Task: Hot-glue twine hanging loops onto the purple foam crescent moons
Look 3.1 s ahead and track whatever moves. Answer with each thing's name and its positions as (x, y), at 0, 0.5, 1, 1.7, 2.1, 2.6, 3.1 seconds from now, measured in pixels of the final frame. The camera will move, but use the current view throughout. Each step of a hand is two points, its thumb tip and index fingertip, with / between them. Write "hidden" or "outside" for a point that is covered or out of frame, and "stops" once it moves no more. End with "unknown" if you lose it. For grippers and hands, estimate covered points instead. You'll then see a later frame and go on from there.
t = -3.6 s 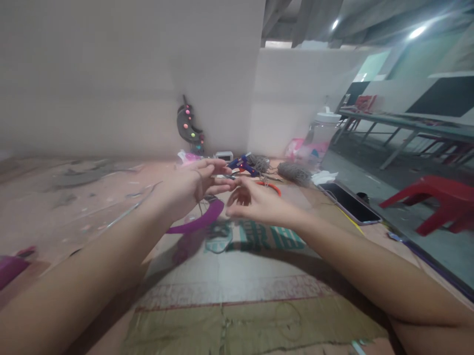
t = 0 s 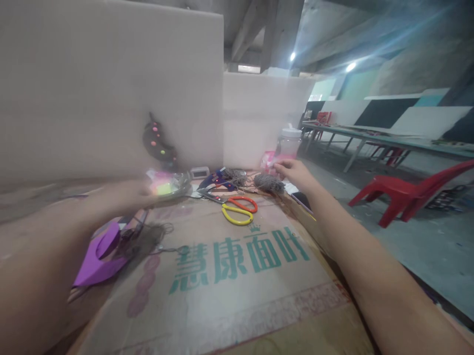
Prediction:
right hand: (272, 166)/(273, 169) (267, 162)/(267, 167) (274, 156)/(277, 162) (268, 158)/(270, 164) (270, 157)/(270, 162) (265, 158)/(265, 164) (263, 167)/(264, 171)

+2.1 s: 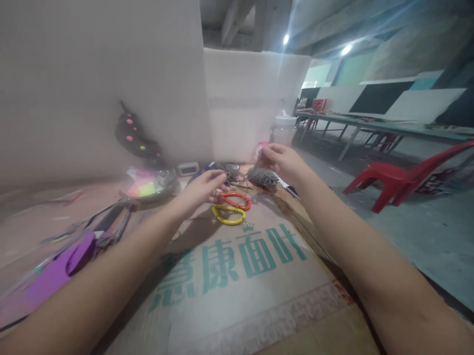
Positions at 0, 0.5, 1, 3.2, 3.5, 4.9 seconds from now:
left hand: (229, 178)/(228, 174) (254, 184)/(249, 181) (231, 173)/(231, 180) unknown
right hand: (262, 148)/(262, 154) (255, 150)/(256, 157) (255, 160)/(256, 164) (160, 191)/(161, 188) (182, 147)/(183, 145) (224, 191)/(218, 188)

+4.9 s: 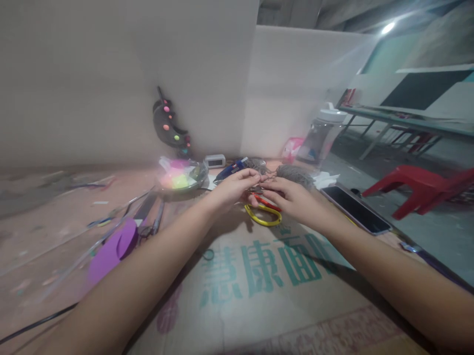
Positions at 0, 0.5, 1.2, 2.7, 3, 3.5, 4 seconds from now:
length of gray twine: hidden hidden (268, 182) (264, 243) (255, 243) (251, 244) (252, 247)
gray twine spool: (295, 177) (295, 177) (295, 177) (295, 177) (289, 174) (298, 178) (303, 182)
left hand: (264, 176)/(259, 182) (256, 173)/(254, 178) (242, 138)/(242, 146) (247, 229)/(251, 224) (261, 194)/(264, 193) (269, 185)/(265, 181) (219, 226)/(223, 216)
right hand: (265, 192)/(255, 187) (272, 191)/(262, 188) (259, 187)/(250, 173) (281, 153)/(281, 145) (285, 182)/(286, 163) (295, 183)/(300, 166) (276, 209)/(261, 201)

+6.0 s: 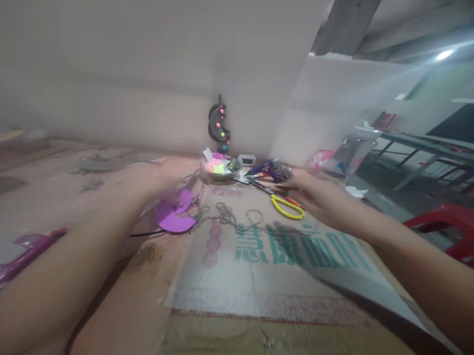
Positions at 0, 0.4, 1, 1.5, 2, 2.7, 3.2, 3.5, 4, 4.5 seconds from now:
purple foam crescent with twine-wrapped tip: (172, 222) (172, 222) (172, 222) (172, 222) (172, 222) (174, 224) (216, 224) (274, 203) (257, 230) (268, 230)
plain purple foam crescent: (184, 199) (186, 202) (221, 172) (263, 178) (213, 188) (215, 192) stops
left hand: (179, 204)/(184, 190) (178, 204)/(179, 195) (214, 168)/(210, 172) (217, 174)/(212, 174) (178, 205)/(175, 195) (182, 209)/(171, 202) unknown
right hand: (288, 194)/(280, 194) (237, 164)/(235, 160) (248, 184)/(243, 177) (271, 178)/(270, 183) (217, 179)/(215, 171) (188, 235)/(188, 220) (245, 205)/(234, 207) (299, 185)/(287, 183) (278, 216)/(267, 216) (277, 207)/(275, 203)

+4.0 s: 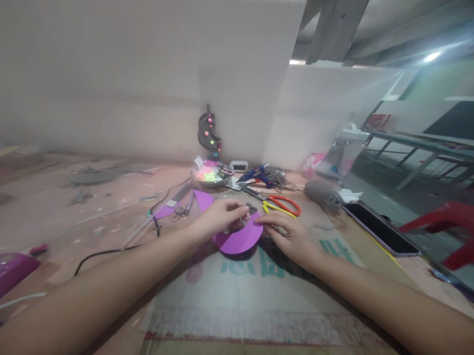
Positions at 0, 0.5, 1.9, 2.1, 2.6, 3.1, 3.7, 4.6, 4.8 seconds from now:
purple foam crescent with twine-wrapped tip: (243, 240) (254, 240) (248, 246) (244, 250) (242, 251) (236, 264) (242, 239) (230, 222) (245, 211)
left hand: (252, 210)/(247, 219) (253, 207)/(256, 207) (254, 211)/(252, 218) (254, 215)/(249, 222) (248, 206)/(247, 208) (247, 201)/(251, 200) (255, 215)/(253, 221) (234, 211)/(233, 213) (240, 207)/(246, 205)
right hand: (265, 224)/(254, 224) (265, 214)/(264, 210) (265, 216)/(263, 199) (262, 222)/(258, 201) (257, 225)/(257, 228) (256, 233)/(260, 244) (259, 228)/(263, 235) (267, 217)/(261, 218) (272, 208)/(263, 213)

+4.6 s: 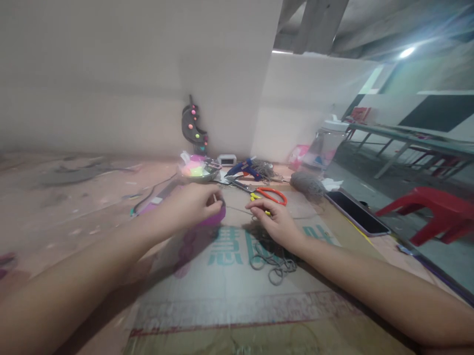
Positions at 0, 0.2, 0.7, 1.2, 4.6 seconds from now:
purple foam crescent with twine-wrapped tip: (216, 215) (231, 203) (260, 180) (244, 177) (248, 176)
length of gray twine: (272, 259) (272, 259) (275, 263) (275, 260) (253, 229)
left hand: (220, 204)/(220, 206) (225, 199)/(231, 197) (230, 205)/(237, 199) (228, 197)/(226, 206) (220, 186)/(219, 197)
right hand: (252, 208)/(247, 209) (257, 199)/(249, 204) (256, 198)/(255, 206) (248, 210)/(246, 203) (283, 189)/(278, 190)

